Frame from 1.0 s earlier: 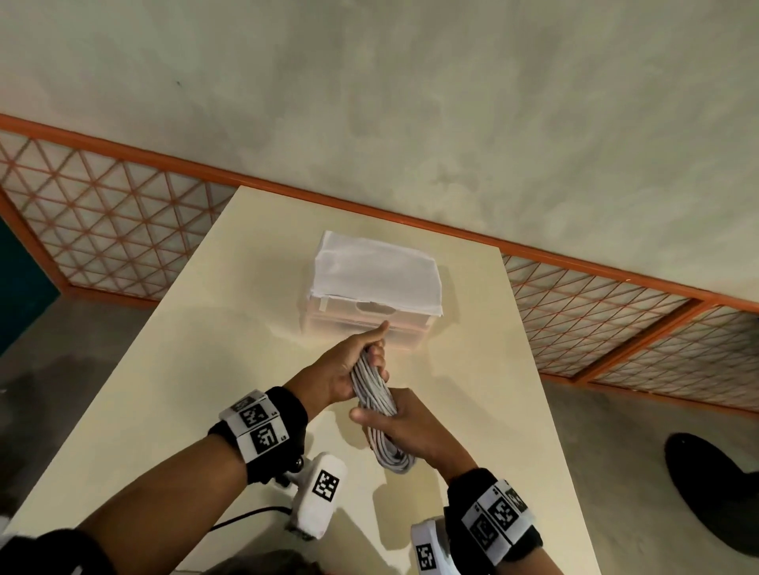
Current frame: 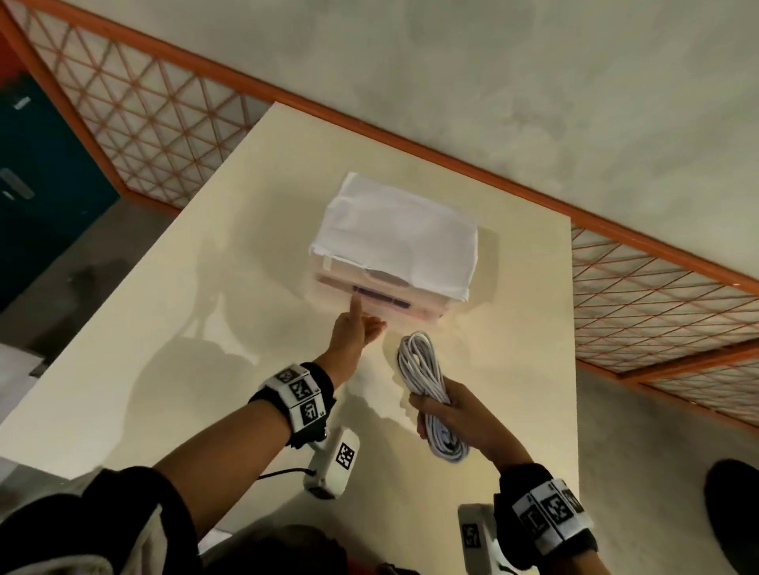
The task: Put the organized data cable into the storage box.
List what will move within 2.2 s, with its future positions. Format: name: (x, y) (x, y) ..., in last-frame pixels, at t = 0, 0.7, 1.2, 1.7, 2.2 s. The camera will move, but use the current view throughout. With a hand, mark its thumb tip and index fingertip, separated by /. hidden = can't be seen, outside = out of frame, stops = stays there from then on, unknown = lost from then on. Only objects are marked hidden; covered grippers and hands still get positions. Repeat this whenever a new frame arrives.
coiled grey-white data cable: (431, 396) (380, 325) (386, 322) (382, 316) (383, 312)
clear plastic storage box drawer: (372, 308) (359, 326) (358, 326) (360, 324) (361, 316)
left hand: (355, 295)/(378, 316) (338, 331)/(362, 351) (337, 331)/(360, 348) (338, 331)/(364, 351) (340, 327)/(363, 341)
right hand: (411, 399)/(414, 405) (364, 335)/(364, 330) (368, 318)/(375, 315) (363, 321)/(398, 303) (363, 327)/(403, 295)

